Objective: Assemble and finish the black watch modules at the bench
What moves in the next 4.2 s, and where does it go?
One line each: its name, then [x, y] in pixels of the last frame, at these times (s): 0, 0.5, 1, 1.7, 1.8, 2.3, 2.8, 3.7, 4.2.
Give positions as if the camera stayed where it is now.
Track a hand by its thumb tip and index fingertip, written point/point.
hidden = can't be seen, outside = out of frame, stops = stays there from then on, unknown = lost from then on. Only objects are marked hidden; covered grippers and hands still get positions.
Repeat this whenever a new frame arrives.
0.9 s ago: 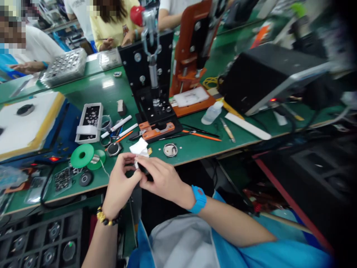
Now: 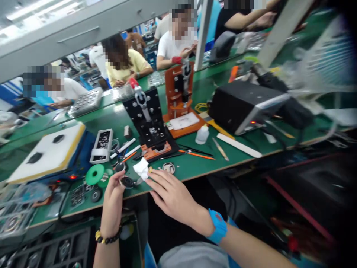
orange pry stick: [196, 154] [196, 154] [196, 154] [196, 154] [196, 154] [196, 154] [196, 154] [156, 172] [154, 182]
left hand: [123, 182]/[124, 173] [118, 185]/[119, 176] [127, 179]/[132, 172] [128, 180]/[130, 167] [128, 180]/[131, 167] [128, 177]/[133, 169] [129, 177]/[133, 170] [129, 180]/[132, 167] [129, 179]/[135, 168]
right hand: [152, 191]/[145, 181] [137, 193]/[129, 186] [148, 186]/[144, 186] [143, 180]/[146, 182] [141, 182]/[145, 183] [143, 176]/[142, 170] [207, 158]/[205, 158] [146, 178]/[142, 181] [141, 181]/[138, 182]

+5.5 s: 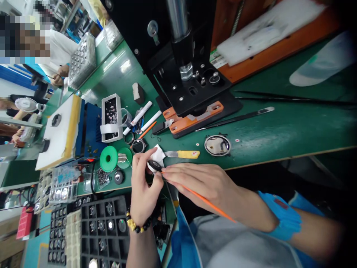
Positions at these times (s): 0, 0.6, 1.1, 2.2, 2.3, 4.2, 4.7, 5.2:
round black watch module: [155, 166] [153, 166] [153, 167] [154, 167] [153, 167] [152, 171] stops
orange pry stick: [201, 198] [199, 200] [192, 184] [188, 169] [191, 175] [154, 154] stops
left hand: [157, 171]/[158, 150] [155, 172]/[156, 155] [155, 174]/[157, 155] [161, 172]/[149, 149] [161, 172]/[149, 149] [163, 171]/[155, 160] [161, 165]/[159, 155] [161, 169]/[154, 156]
right hand: [175, 182]/[165, 179] [175, 182]/[165, 179] [172, 178]/[162, 177] [160, 172]/[156, 172] [162, 176]/[158, 176] [149, 169]/[149, 167] unknown

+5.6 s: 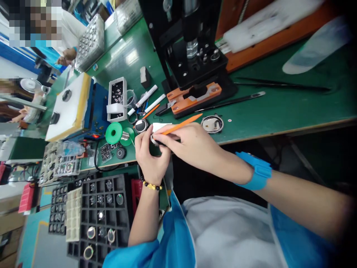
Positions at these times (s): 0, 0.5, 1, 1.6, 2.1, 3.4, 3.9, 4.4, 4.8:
round black watch module: [155, 140] [153, 138] [143, 135] [143, 138] [144, 137] [142, 137] [142, 141] [142, 136] [144, 134]
orange pry stick: [180, 126] [182, 126] [179, 137] [173, 150] [174, 158] [171, 155] [182, 159] [178, 144] [175, 137]
left hand: [160, 144]/[155, 127] [157, 142]/[155, 127] [138, 137]/[146, 127] [139, 138]/[145, 133] [143, 135]/[148, 134] [140, 136]/[147, 128] [139, 142]/[143, 126] [140, 137]/[142, 128] [143, 134]/[145, 126]
right hand: [158, 135]/[156, 141] [158, 130]/[151, 134] [156, 138]/[148, 137] [154, 145]/[145, 143] [155, 147]/[148, 144] [154, 147]/[146, 146] [161, 155]/[151, 152] [175, 149]/[166, 144] [215, 127]/[213, 110]

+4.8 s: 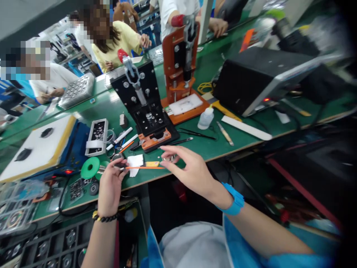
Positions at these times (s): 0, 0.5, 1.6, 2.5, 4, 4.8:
orange pry stick: [145, 167] [143, 172] [144, 190] [143, 192] stops
translucent squeeze bottle with yellow nozzle: [206, 119] [204, 119] [151, 161] [148, 162] stops
right hand: [165, 160]/[163, 150] [198, 125]/[209, 114] [153, 161]/[144, 155] stops

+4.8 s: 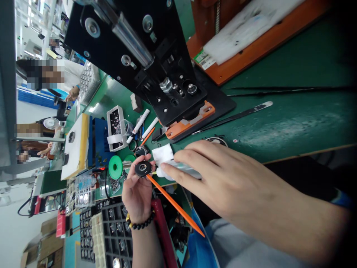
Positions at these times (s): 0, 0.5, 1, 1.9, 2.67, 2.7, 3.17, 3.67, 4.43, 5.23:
round black watch module: [143, 168] [144, 168] [144, 168] [156, 175] [157, 176] [157, 176] [156, 176] [154, 170] [153, 167] [148, 169]
orange pry stick: [176, 206] [175, 207] [175, 208] [179, 202] [176, 205] [176, 205] [178, 204] [187, 198] [188, 192] [167, 179]
translucent squeeze bottle with yellow nozzle: [177, 170] [179, 168] [179, 168] [178, 149] [172, 149] [172, 149] [175, 146] hidden [346, 22] [346, 22]
left hand: [136, 173]/[141, 158] [137, 172]/[142, 157] [137, 173]/[142, 158] [159, 183]/[156, 163] [160, 182]/[158, 162] [160, 182]/[158, 162] [159, 181]/[150, 155] [152, 171]/[150, 156] [155, 172]/[151, 156] [153, 174]/[148, 157]
right hand: [183, 173]/[168, 163] [184, 171]/[169, 163] [183, 170]/[168, 163] [185, 151]/[165, 147] [181, 148]/[164, 150] [181, 147]/[164, 149] [185, 145]/[167, 145] unknown

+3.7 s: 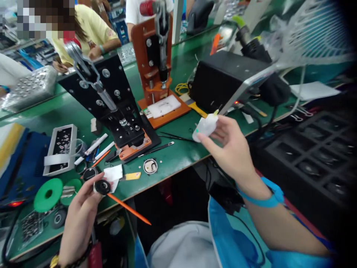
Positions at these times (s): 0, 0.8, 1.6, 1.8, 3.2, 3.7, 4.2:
orange pry stick: [129, 209] [130, 203] [114, 193] hidden [126, 203] [127, 202] [127, 207]
translucent squeeze bottle with yellow nozzle: [205, 128] [185, 119] stops

